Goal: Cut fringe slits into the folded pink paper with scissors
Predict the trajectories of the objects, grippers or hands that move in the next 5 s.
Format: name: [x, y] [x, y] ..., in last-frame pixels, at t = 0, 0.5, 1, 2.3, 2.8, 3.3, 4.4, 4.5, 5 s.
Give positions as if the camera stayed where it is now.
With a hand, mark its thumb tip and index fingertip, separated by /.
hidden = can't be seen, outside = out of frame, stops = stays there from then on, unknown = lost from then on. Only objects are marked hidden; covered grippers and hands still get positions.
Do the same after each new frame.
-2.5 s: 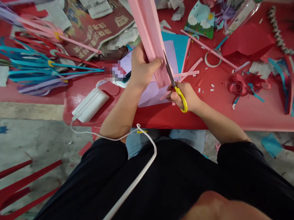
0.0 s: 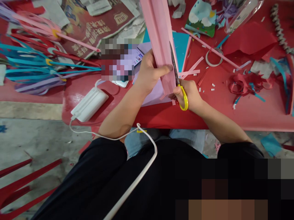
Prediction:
folded pink paper: [161, 40] [149, 42] [157, 45] [154, 46] [147, 47] [154, 49] [157, 53] [158, 53] [160, 56]
yellow-handled scissors: [178, 84] [175, 88] [177, 86] [176, 86] [173, 88] [175, 87] [177, 86] stops
left hand: [174, 67]/[168, 57] [156, 47]/[153, 45] [164, 62]/[161, 49] [163, 55]/[156, 45] [154, 54]/[146, 40] [162, 60]/[154, 44] [167, 62]/[160, 50] [167, 63]/[161, 51] [169, 65]/[163, 55]
right hand: [172, 88]/[173, 93] [170, 102]/[174, 97] [174, 95]/[178, 93] [171, 94]/[177, 93] [166, 99]/[174, 95] [169, 98]/[175, 94] unknown

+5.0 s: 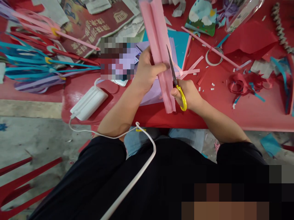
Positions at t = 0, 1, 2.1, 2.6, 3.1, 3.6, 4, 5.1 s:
folded pink paper: [159, 55] [155, 60] [158, 66] [159, 72] [164, 76] [164, 76] [162, 79] [167, 84]
left hand: [168, 63]/[163, 54] [161, 54]/[157, 45] [161, 51]/[155, 46] [162, 54]/[158, 47] [166, 54]/[162, 51] [163, 50]/[160, 52] [160, 54]/[154, 46] [166, 61]/[160, 52]
right hand: [168, 92]/[178, 91] [165, 101]/[175, 94] [166, 91]/[177, 94] [165, 102]/[175, 94] [166, 91]/[177, 93] [165, 90]/[177, 94] [165, 98]/[174, 95] [166, 94]/[173, 94]

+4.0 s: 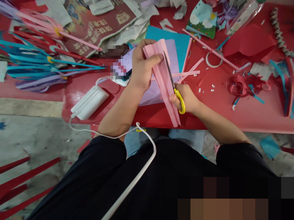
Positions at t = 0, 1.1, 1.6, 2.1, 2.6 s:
folded pink paper: [164, 80] [168, 85] [171, 91] [170, 88] [187, 74]
yellow-handled scissors: [175, 89] [176, 86] [178, 85] [182, 80] [211, 62]
left hand: [162, 55]/[156, 47] [167, 62]/[162, 54] [173, 68]/[170, 61] [185, 66]/[184, 63] [159, 38]/[172, 52]
right hand: [166, 99]/[175, 95] [167, 94]/[174, 95] [169, 87]/[179, 92] [168, 83]/[179, 89] [189, 69]/[194, 74]

